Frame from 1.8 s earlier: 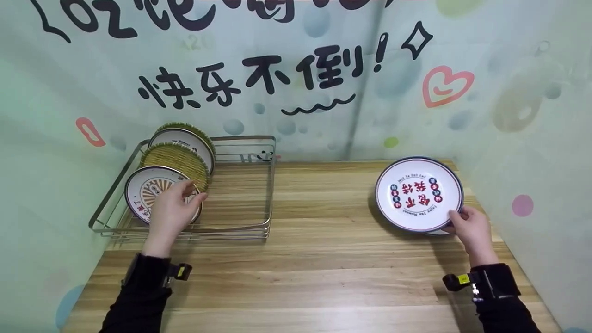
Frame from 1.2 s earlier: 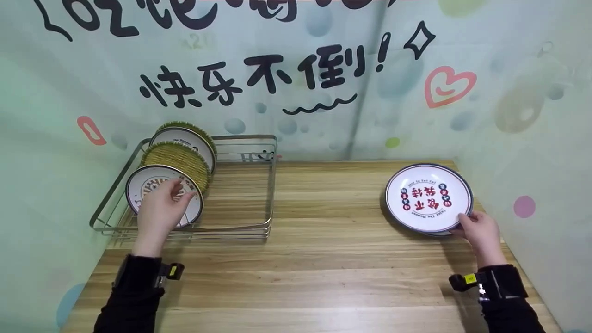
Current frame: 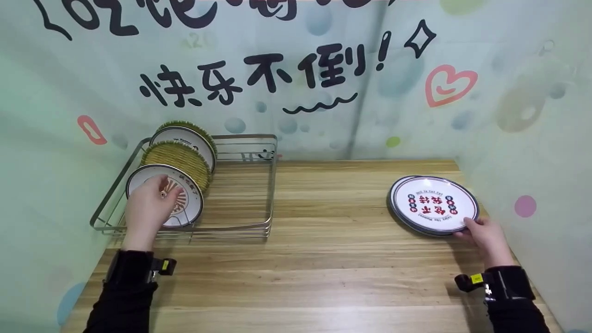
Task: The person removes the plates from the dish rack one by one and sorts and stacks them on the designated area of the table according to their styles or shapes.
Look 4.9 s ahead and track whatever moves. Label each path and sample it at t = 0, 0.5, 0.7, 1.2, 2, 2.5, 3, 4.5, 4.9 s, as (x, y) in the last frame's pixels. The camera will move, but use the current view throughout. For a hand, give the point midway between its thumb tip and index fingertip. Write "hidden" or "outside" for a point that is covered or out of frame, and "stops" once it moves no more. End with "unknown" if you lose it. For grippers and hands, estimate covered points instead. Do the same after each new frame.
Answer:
left hand: (172, 176) (172, 174) (171, 174) (166, 166) (163, 163) (162, 159) (167, 151) (168, 160) (168, 164)
right hand: (465, 213) (469, 215) (468, 216) (464, 208) (443, 197) (436, 195) (426, 195) (399, 196) (393, 196)

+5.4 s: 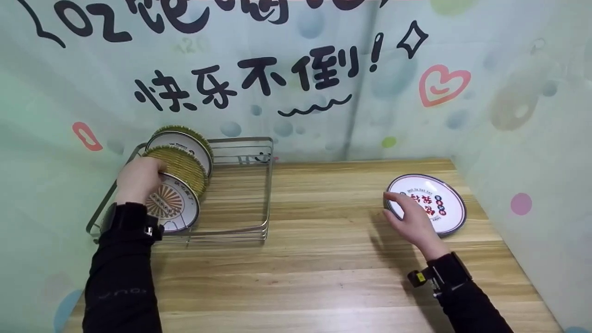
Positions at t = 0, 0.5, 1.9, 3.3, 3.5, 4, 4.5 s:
white plate with orange sunburst: (162, 201) (165, 200) (201, 171) (225, 161) (231, 162) (242, 165) (259, 167)
left hand: (163, 171) (161, 169) (176, 144) (188, 138) (192, 141) (206, 144) (224, 145)
right hand: (383, 196) (382, 196) (374, 193) (365, 195) (361, 195) (352, 194) (342, 193)

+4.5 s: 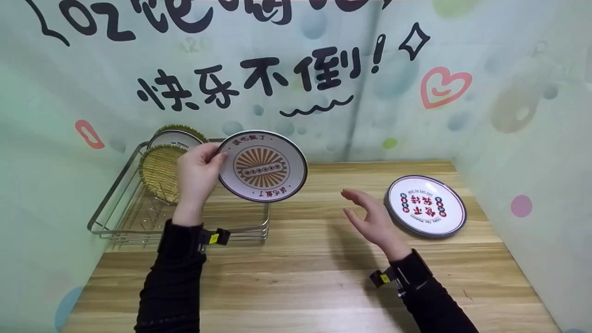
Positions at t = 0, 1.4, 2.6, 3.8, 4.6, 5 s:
white plate with orange sunburst: (261, 166) (299, 179) (318, 183) (343, 185) (363, 187) (372, 188)
left hand: (226, 144) (266, 156) (282, 162) (271, 174) (262, 180) (255, 181)
right hand: (343, 193) (332, 185) (350, 186) (373, 189) (393, 191) (402, 193)

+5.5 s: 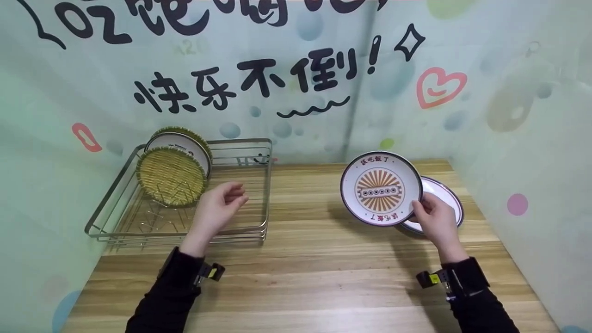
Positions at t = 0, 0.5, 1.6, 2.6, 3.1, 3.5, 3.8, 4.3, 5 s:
white plate with orange sunburst: (381, 190) (394, 190) (421, 192) (432, 200) (432, 204) (431, 206) (431, 206) (426, 205) (422, 204)
left hand: (243, 185) (234, 187) (213, 191) (197, 187) (190, 187) (185, 182) (179, 178) (176, 171) (175, 160)
right hand: (410, 194) (423, 194) (450, 197) (461, 206) (462, 209) (461, 210) (460, 213) (462, 211) (445, 199)

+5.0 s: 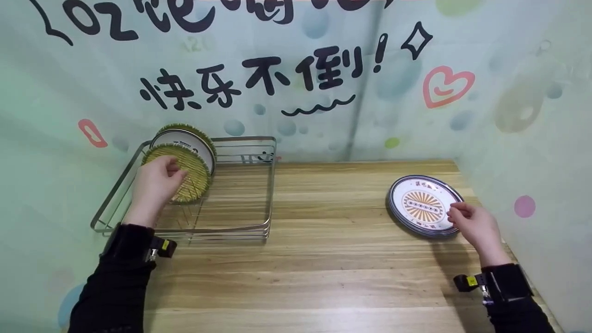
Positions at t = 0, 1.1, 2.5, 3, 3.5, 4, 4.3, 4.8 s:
left hand: (180, 157) (187, 141) (193, 137) (194, 142) (189, 150) stops
right hand: (450, 200) (416, 196) (384, 203) (381, 204) (381, 203) (371, 199) (367, 195) (364, 192)

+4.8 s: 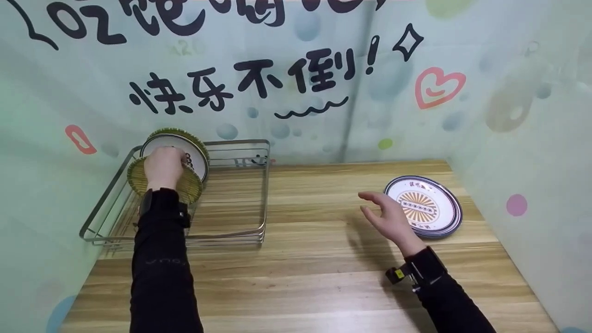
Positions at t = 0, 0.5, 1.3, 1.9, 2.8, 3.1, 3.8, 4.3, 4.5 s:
round woven bamboo plate: (164, 181) (164, 183) (171, 173) (182, 161) (207, 151) (216, 148) (239, 148) (254, 152) (260, 155)
left hand: (179, 156) (174, 156) (158, 148) (161, 136) (178, 124) (183, 124) (203, 123) (218, 126) (226, 128)
right hand: (359, 194) (356, 193) (355, 194) (353, 191) (348, 191) (347, 193) (340, 194) (333, 192) (329, 191)

